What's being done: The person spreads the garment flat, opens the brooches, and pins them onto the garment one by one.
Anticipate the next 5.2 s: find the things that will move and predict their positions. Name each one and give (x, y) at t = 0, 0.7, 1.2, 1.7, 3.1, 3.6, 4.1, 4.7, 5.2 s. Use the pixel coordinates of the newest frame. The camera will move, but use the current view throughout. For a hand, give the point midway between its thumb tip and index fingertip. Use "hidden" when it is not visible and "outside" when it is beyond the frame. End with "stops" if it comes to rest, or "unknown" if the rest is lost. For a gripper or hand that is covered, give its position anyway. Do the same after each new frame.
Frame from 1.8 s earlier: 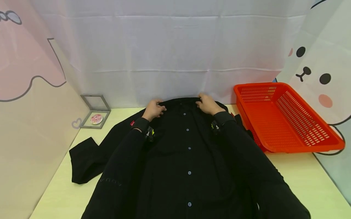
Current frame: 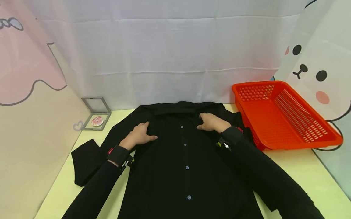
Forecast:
black button-up shirt: (185, 158) (177, 158) (176, 159) (171, 162) (171, 163) (172, 162) stops
left hand: (151, 128) (136, 138) (153, 155) (150, 164) (157, 152) (153, 143) unknown
right hand: (197, 122) (191, 133) (192, 150) (193, 147) (192, 146) (193, 131) (182, 113) (183, 98) (183, 100)

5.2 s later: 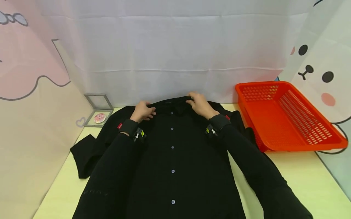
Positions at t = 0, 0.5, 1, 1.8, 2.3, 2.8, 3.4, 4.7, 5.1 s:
black button-up shirt: (173, 159) (173, 158) (173, 156) (173, 156) (173, 156) (170, 156) (166, 158) (160, 160) (161, 161)
left hand: (153, 105) (153, 98) (152, 101) (164, 118) (163, 122) unknown
right hand: (185, 100) (190, 97) (190, 101) (193, 104) (217, 109) (224, 122) (226, 147) (268, 169) (323, 170)

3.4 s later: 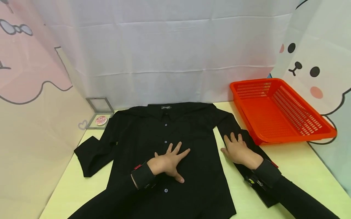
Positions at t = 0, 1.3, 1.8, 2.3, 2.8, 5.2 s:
left hand: (187, 165) (180, 169) unknown
right hand: (223, 143) (263, 161) (311, 157) unknown

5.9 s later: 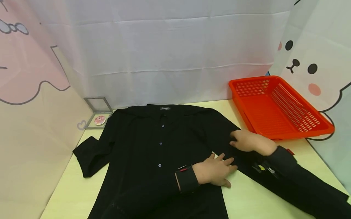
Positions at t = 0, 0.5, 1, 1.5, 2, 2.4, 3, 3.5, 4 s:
black button-up shirt: (161, 157) (161, 157) (162, 157) (164, 155) (163, 155) (163, 155) (164, 155) (166, 153) (167, 153)
left hand: (234, 178) (231, 182) (203, 170) (205, 171) (238, 180) (250, 192) (243, 194) (216, 175) (156, 137)
right hand: (225, 137) (194, 119) (197, 115) (199, 111) (205, 113) (204, 113) (202, 108) (198, 109) (186, 108)

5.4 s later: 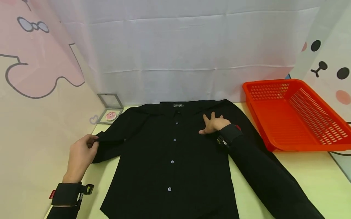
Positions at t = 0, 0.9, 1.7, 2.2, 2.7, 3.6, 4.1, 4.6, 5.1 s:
left hand: (98, 141) (102, 150) unknown

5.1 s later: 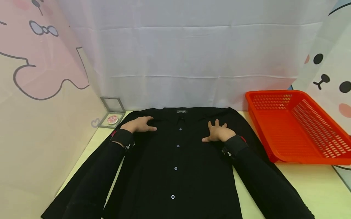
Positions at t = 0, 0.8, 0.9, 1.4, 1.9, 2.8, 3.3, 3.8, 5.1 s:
black button-up shirt: (177, 160) (177, 160) (177, 160) (177, 161) (176, 161) (177, 160) (178, 161) (179, 161) (187, 164)
left hand: (153, 124) (147, 114) (146, 119) unknown

